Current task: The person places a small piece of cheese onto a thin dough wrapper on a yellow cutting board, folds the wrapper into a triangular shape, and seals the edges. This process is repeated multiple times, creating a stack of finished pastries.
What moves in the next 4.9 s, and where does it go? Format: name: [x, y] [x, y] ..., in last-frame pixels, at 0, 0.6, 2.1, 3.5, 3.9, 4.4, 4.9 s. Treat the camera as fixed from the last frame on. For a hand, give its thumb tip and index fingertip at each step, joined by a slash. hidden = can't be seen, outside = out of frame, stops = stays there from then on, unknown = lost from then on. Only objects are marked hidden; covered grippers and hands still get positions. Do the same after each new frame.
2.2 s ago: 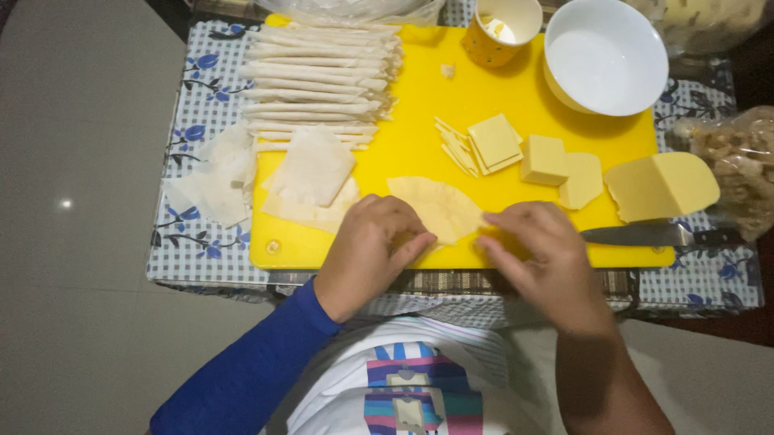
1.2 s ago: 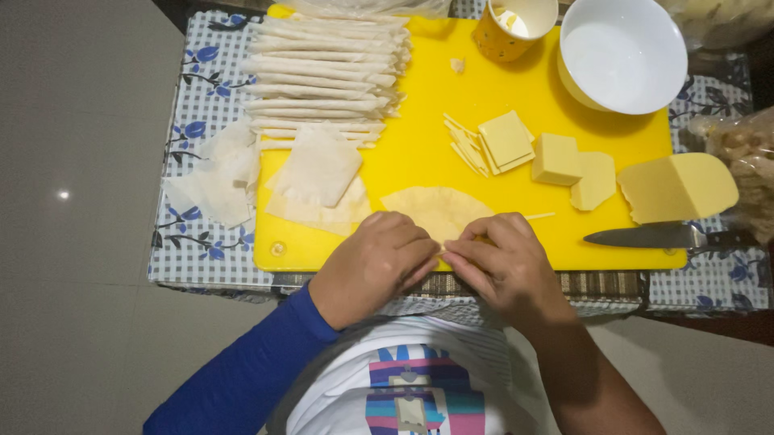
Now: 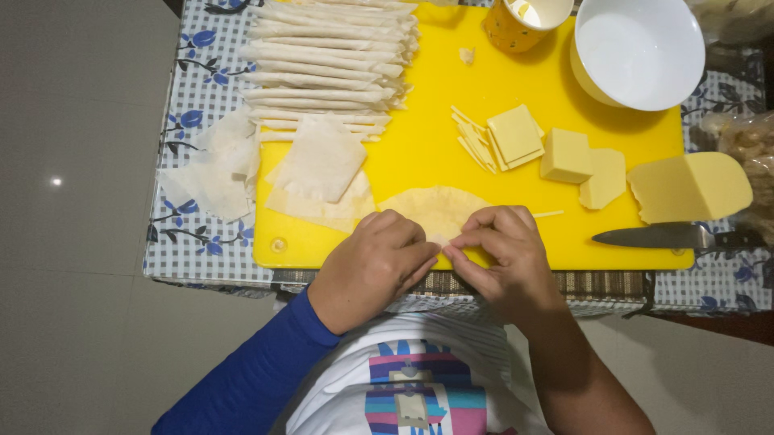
left hand: [429, 269]/[429, 257] [432, 263]/[430, 254] [434, 258]/[425, 250] [430, 247]/[426, 234] [422, 291]/[434, 240] [445, 281]/[436, 230] [467, 288]/[441, 214]
right hand: [449, 255]/[456, 242] [450, 263]/[447, 247] [445, 257]/[447, 240] [442, 252]/[443, 234] [444, 255]/[444, 237] [453, 250]/[450, 230] [460, 244]/[457, 222]

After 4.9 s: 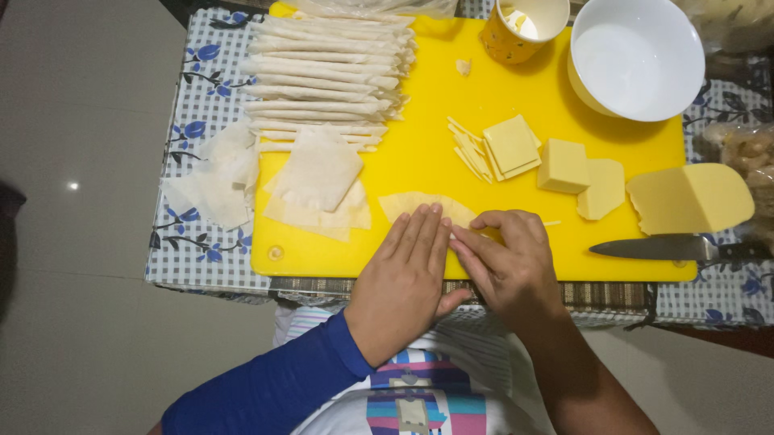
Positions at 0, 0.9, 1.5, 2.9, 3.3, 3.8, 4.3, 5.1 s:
thin dough wrapper: [431, 208] [426, 211] [432, 212] [436, 228] [429, 227] [429, 228] [445, 231] [465, 211]
left hand: [466, 293]/[440, 219] [475, 291]/[443, 203] [469, 296]/[448, 207] [444, 295]/[437, 234] [440, 299]/[432, 240] [438, 299]/[433, 239] [456, 299]/[445, 221] [500, 284]/[475, 175]
right hand: [459, 249]/[456, 227] [457, 240]/[456, 222] [451, 243]/[453, 228] [595, 126]/[608, 102] [442, 304]/[433, 219] [443, 313]/[441, 216] [478, 294]/[488, 222] [522, 271]/[510, 222]

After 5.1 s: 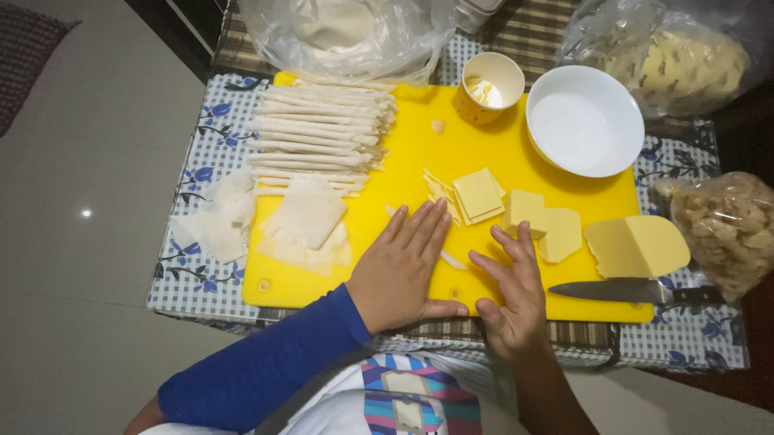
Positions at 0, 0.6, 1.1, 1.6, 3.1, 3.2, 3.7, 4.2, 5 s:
thin dough wrapper: [433, 247] [435, 243] [309, 179] [302, 185] [298, 197] stops
thin dough wrapper: [308, 211] [308, 211] [308, 211] [308, 211] [340, 242] [346, 255] [382, 237] [435, 274] [403, 255]
small stack of dough wrappers: [304, 251] [304, 251] [304, 251] [304, 251] [321, 270] [325, 284] [322, 284] [296, 253] [296, 253]
left hand: [467, 315]/[442, 214] [413, 243]/[415, 231] [292, 180]/[296, 168] [288, 180]/[287, 165] [311, 242]/[316, 217] [320, 252]/[327, 223] [301, 266]/[306, 212] [412, 273]/[423, 244] [398, 297]/[402, 274]
right hand: [480, 302]/[475, 257] [479, 290]/[479, 258] [478, 284]/[479, 261] [476, 283]/[477, 259] [422, 291]/[423, 246] [395, 286]/[394, 242] [417, 234]/[421, 229] [453, 264]/[454, 250] [495, 272]/[497, 256]

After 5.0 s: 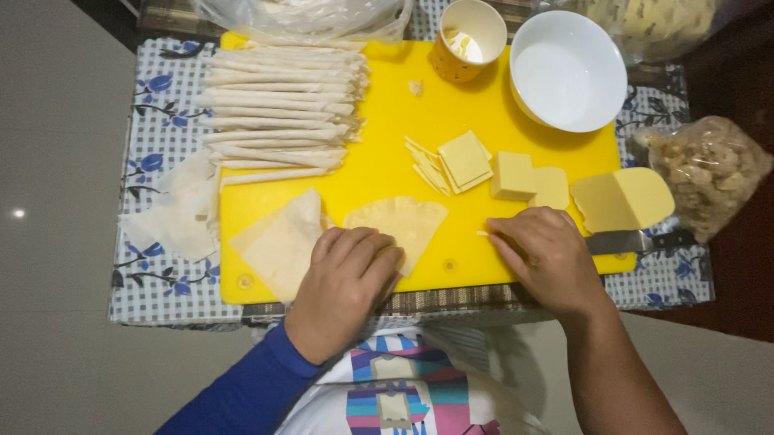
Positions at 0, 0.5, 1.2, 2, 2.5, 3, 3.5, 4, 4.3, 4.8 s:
thin cheese strip: [489, 233] [491, 238] [409, 263] hidden hidden hidden hidden hidden hidden hidden
left hand: [396, 276]/[399, 252] [402, 275]/[396, 249] [402, 278]/[394, 247] [398, 279]/[394, 265] [397, 281]/[395, 270] [398, 273]/[392, 267] [396, 270]/[392, 265] stops
right hand: [493, 240]/[495, 224] [498, 248]/[502, 227] [419, 268]/[418, 249] [414, 272]/[416, 259] [414, 270]/[418, 260] [413, 275]/[411, 259] [409, 270]/[410, 255] [408, 271]/[407, 257] [407, 270]/[407, 254] [410, 267]/[411, 252]

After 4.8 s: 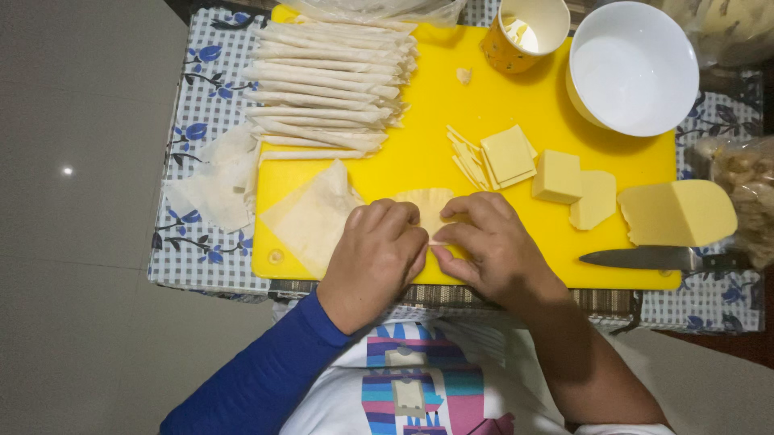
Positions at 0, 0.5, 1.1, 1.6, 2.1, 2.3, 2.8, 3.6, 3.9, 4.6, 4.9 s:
left hand: [425, 253]/[419, 244] [432, 297]/[434, 247] [443, 293]/[433, 232] [454, 295]/[437, 224] [461, 298]/[440, 211] [463, 294]/[439, 204] [471, 297]/[447, 196] [435, 294]/[429, 241] [441, 297]/[431, 235] stops
right hand: [438, 254]/[441, 239] [439, 261]/[440, 242] [449, 256]/[451, 239] [465, 250]/[472, 229] [481, 242]/[487, 220] [479, 238]/[487, 219] [453, 239]/[455, 222] [453, 246]/[454, 225] [586, 173]/[600, 147] [548, 228]/[550, 156] [437, 300]/[421, 214]

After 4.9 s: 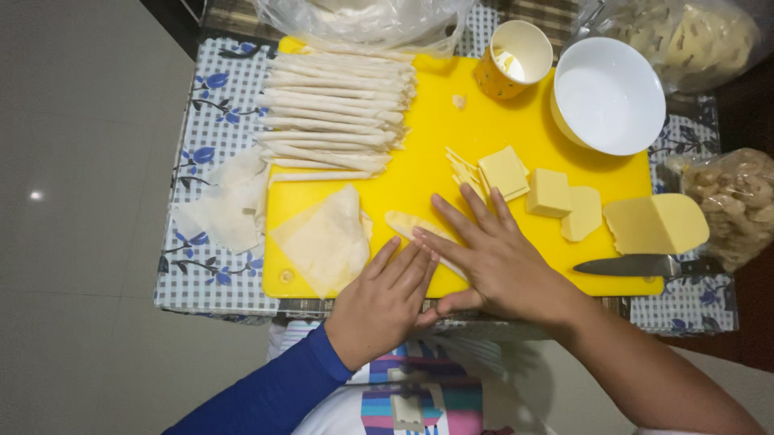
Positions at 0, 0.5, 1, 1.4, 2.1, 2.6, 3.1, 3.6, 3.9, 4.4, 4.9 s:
thin dough wrapper: [426, 239] [426, 237] [434, 242] [432, 232] [447, 220] [448, 226] [449, 239] [431, 237] [345, 172] stops
left hand: [440, 311]/[432, 253] [438, 311]/[432, 249] [452, 315]/[436, 235] [464, 311]/[442, 222] [489, 296]/[464, 195] [427, 242]/[444, 205] [445, 252]/[447, 234] [418, 253]/[418, 239] [339, 180]/[335, 171] [327, 173]/[325, 162] [334, 174]/[331, 160]
right hand: [438, 311]/[419, 229] [448, 326]/[437, 233] [488, 311]/[489, 245] [472, 263]/[483, 236] [470, 246]/[479, 218] [457, 235]/[461, 224] [464, 251]/[459, 228] [455, 255]/[457, 226] [471, 239]/[479, 205] [470, 242]/[473, 210] [467, 241]/[467, 216]

